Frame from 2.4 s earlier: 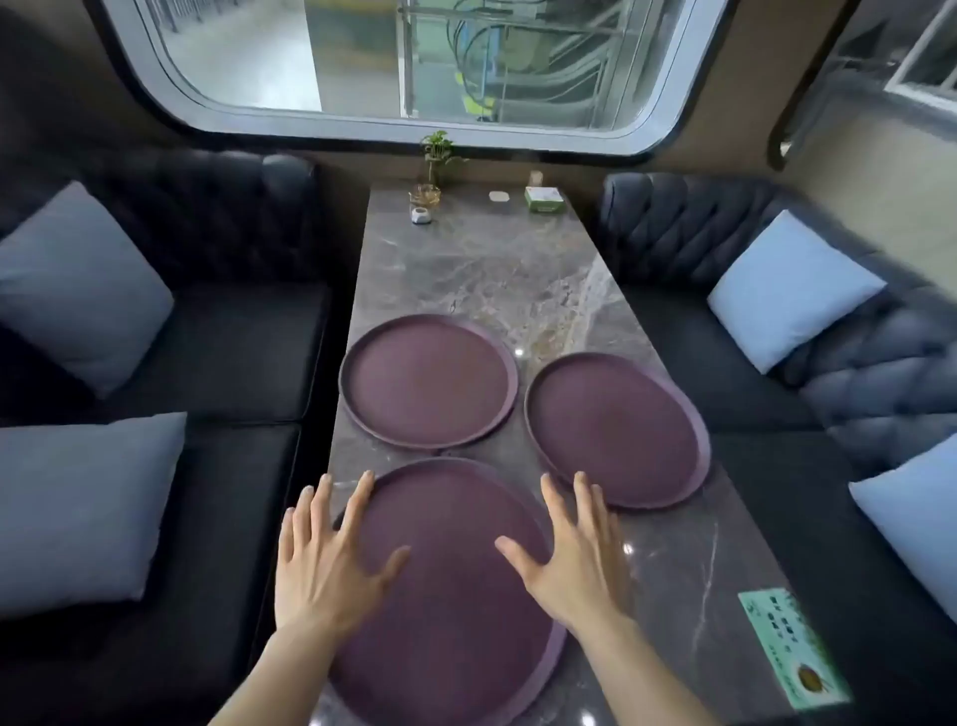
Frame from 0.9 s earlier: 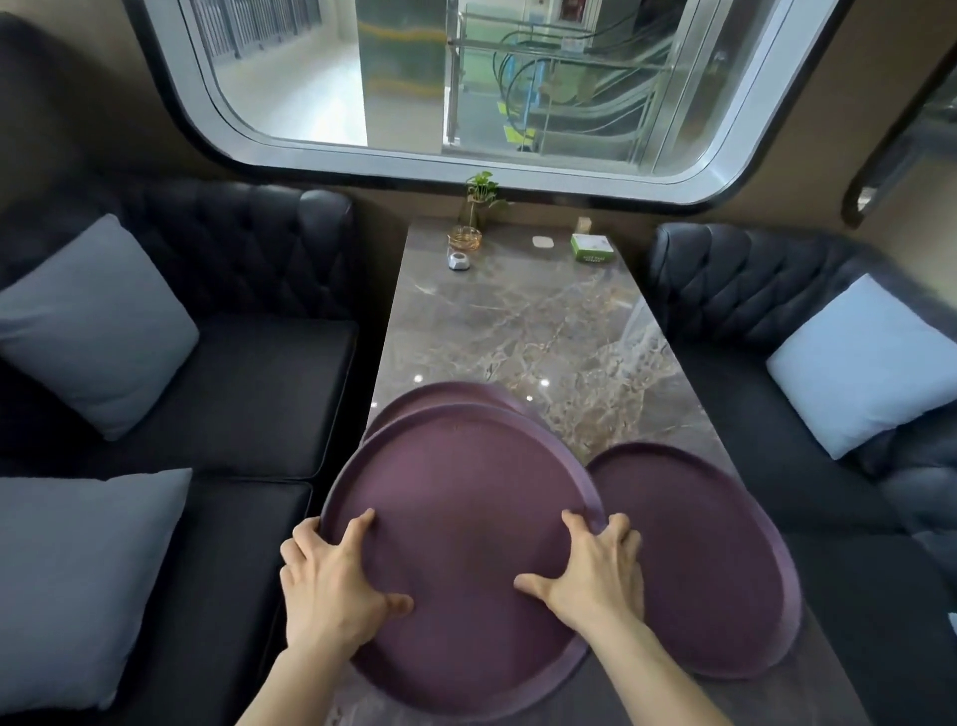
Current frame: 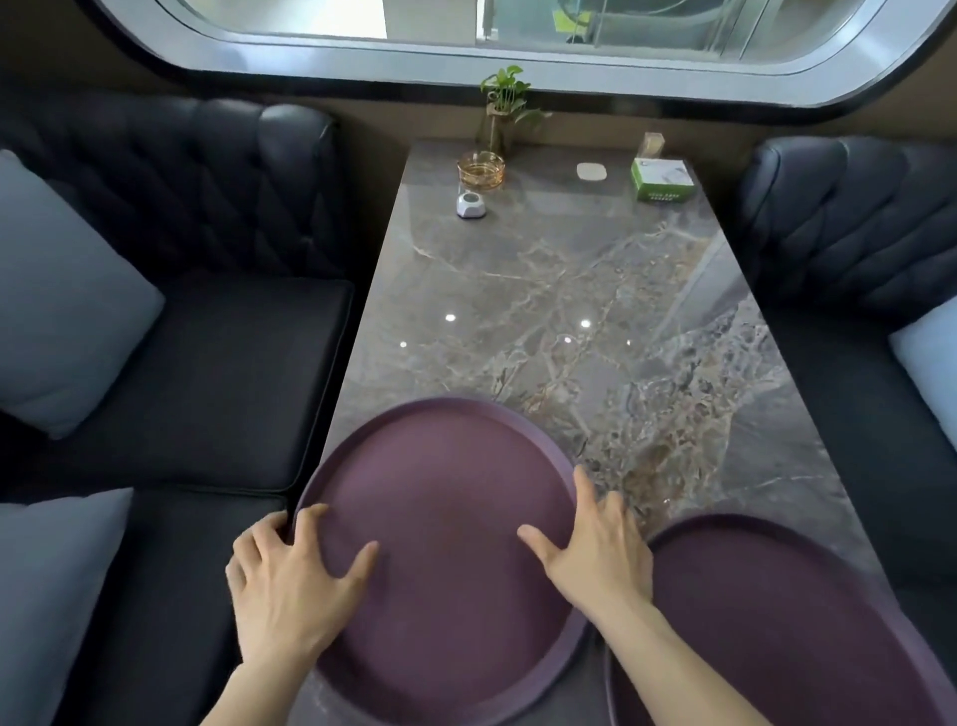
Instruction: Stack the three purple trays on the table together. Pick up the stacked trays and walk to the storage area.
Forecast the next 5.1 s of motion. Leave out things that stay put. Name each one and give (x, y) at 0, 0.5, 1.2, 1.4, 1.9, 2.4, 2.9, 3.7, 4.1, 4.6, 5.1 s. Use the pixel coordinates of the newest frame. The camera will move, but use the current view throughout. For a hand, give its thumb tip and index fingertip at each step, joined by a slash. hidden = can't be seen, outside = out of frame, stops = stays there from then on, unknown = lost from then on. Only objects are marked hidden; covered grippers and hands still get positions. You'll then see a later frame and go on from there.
round purple tray: (444, 561) (449, 587) outside outside outside outside outside hidden hidden hidden hidden
round purple tray: (778, 659) (778, 659) (778, 659) (778, 659) (778, 659) (765, 724) outside outside outside outside outside
left hand: (380, 547)/(327, 508) (426, 564)/(364, 461) outside/(328, 653) outside/(331, 687) (631, 702)/(585, 620) (696, 682)/(612, 592) (543, 721)/(488, 616) outside outside outside outside
right hand: (523, 520)/(588, 461) (487, 568)/(547, 453) outside/(580, 658) outside outside outside outside outside outside outside outside

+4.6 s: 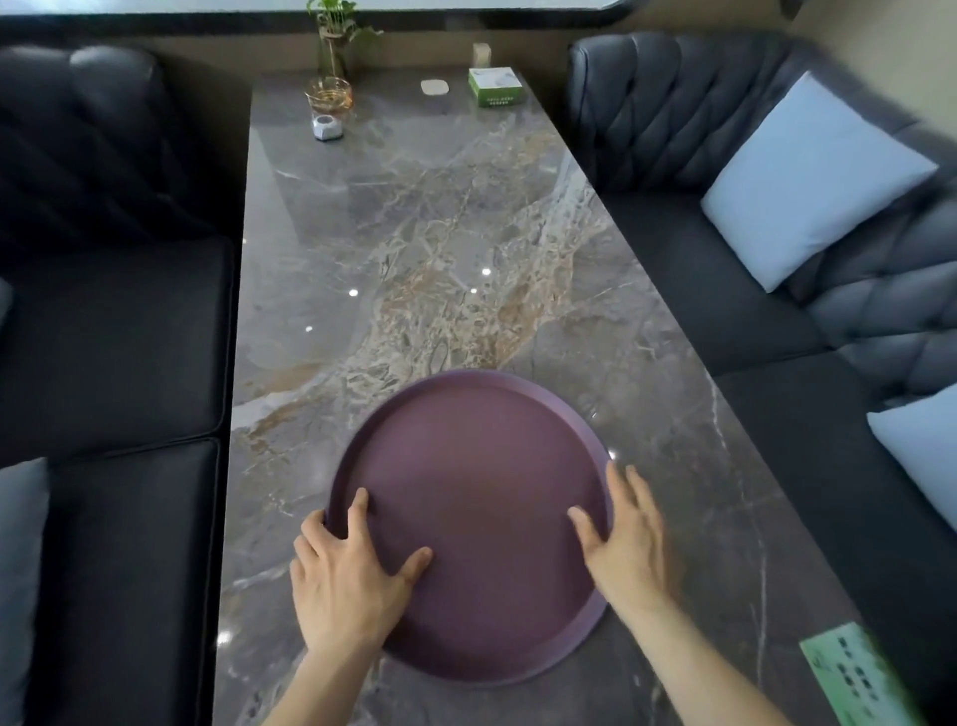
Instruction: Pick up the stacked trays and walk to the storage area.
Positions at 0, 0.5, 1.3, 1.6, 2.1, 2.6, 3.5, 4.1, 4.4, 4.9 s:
round purple tray: (473, 524) (477, 513) (478, 508) (475, 516) (424, 487) (457, 405) hidden hidden hidden hidden
left hand: (431, 549)/(361, 489) (482, 565)/(427, 470) (384, 489)/(324, 462) (388, 500)/(331, 469) (329, 477)/(206, 407) (236, 319)/outside unknown
right hand: (574, 511)/(614, 463) (544, 537)/(581, 483) (578, 489)/(630, 460) (560, 501)/(625, 466) (549, 441)/(642, 384) (756, 310)/outside unknown

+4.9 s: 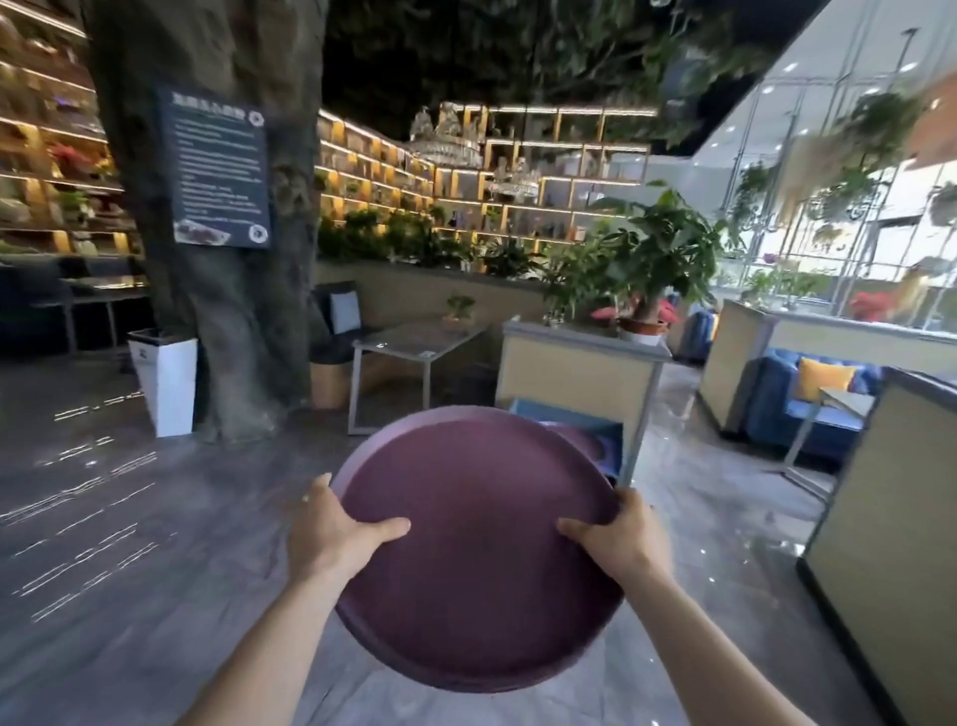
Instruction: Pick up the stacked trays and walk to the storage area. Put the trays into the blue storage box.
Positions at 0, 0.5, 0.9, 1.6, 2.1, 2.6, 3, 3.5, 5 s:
round purple tray: (477, 546) (587, 502) (571, 465) (553, 410) (578, 390) (577, 398) (566, 423) (563, 436) (561, 439)
left hand: (415, 524)/(325, 478) (548, 475)/(481, 440) (536, 443)/(488, 416) (530, 392)/(500, 374) (558, 377)/(530, 363) (561, 391)/(535, 382) (549, 418)/(527, 409) (549, 433)/(524, 425) (546, 437)/(523, 426)
right hand: (554, 518)/(601, 501) (657, 491)/(698, 488) (623, 455)/(658, 459) (589, 405)/(618, 412) (608, 387)/(631, 392) (605, 395)/(624, 400) (594, 423)/(609, 428) (593, 440)/(606, 442) (591, 442)/(606, 442)

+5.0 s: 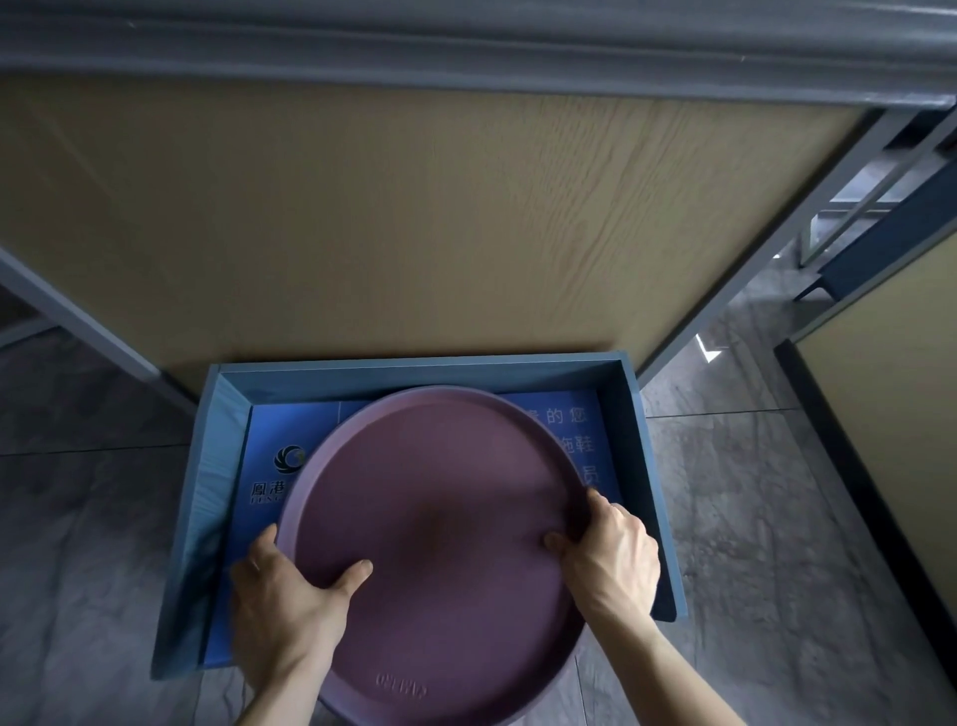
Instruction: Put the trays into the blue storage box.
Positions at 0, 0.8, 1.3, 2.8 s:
left hand: (377, 570)/(273, 532) (371, 555)/(272, 514) (317, 505)/(280, 496) (449, 604)/(377, 475)
right hand: (547, 529)/(590, 490) (544, 536)/(586, 494) (544, 537)/(585, 487) (476, 626)/(501, 475)

